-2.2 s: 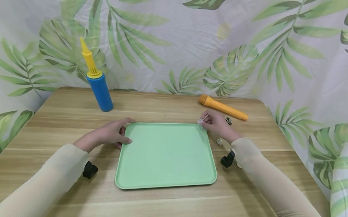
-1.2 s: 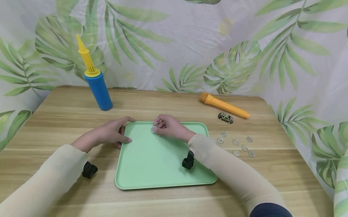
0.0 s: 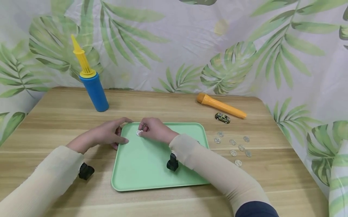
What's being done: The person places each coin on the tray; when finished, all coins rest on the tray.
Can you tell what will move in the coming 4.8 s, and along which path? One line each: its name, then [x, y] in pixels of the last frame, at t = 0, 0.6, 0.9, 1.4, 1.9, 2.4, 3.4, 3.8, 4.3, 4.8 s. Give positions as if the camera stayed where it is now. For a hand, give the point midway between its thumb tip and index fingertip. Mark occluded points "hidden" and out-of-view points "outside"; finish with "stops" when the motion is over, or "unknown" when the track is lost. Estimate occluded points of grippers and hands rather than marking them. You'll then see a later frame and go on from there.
silver coin: [221, 134] [221, 134] [221, 134] hidden hidden hidden [221, 133] [221, 132] [211, 125] [190, 126]
right hand: [134, 132] [134, 132] [143, 129] [173, 126] [196, 128] [211, 131] [214, 133] [214, 131] [204, 125] [183, 126]

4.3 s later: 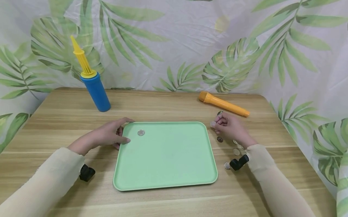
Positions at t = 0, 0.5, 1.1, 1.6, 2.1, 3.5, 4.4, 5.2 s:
silver coin: [213, 124] [192, 125] [166, 129] [157, 130] [156, 130] stops
right hand: [206, 124] [185, 125] [160, 128] [152, 130] [150, 130] [158, 130] [209, 134] [212, 139]

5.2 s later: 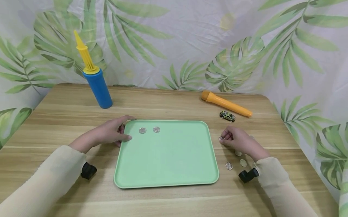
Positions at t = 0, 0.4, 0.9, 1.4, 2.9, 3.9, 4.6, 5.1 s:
silver coin: [221, 139] [222, 139] [220, 138] [205, 126] [167, 130] stops
right hand: [214, 139] [214, 138] [212, 136] [198, 125] [162, 129] [193, 129] [229, 138] [229, 140]

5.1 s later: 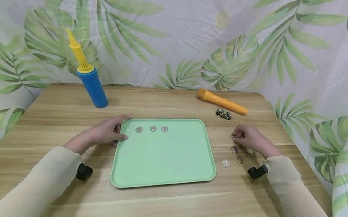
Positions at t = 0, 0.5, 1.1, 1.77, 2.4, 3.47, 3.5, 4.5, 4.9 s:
silver coin: [233, 137] [233, 137] [212, 127] [182, 127] [177, 127] stops
right hand: [225, 138] [225, 137] [205, 127] [176, 127] [171, 127] [174, 126] [175, 126] [234, 129] [242, 134]

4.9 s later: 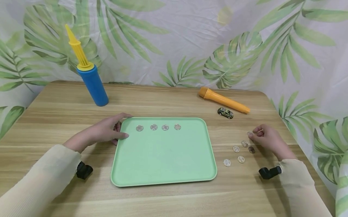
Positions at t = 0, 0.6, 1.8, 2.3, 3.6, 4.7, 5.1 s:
silver coin: [250, 134] [251, 134] [231, 124] [201, 125] [189, 127] stops
right hand: [243, 134] [243, 135] [223, 124] [195, 124] [182, 127] [202, 131] [214, 151]

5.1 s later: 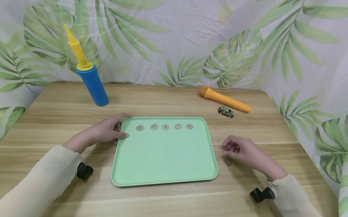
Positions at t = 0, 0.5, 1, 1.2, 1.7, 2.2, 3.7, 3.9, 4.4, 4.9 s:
silver coin: [228, 162] [228, 162] [228, 162] [228, 162] [227, 162] [227, 161] [169, 135] [161, 137] [144, 139] [139, 142]
right hand: [215, 150] [218, 159] [220, 162] [219, 161] [218, 162] [219, 161] [163, 135] [156, 136] [139, 139] [134, 141]

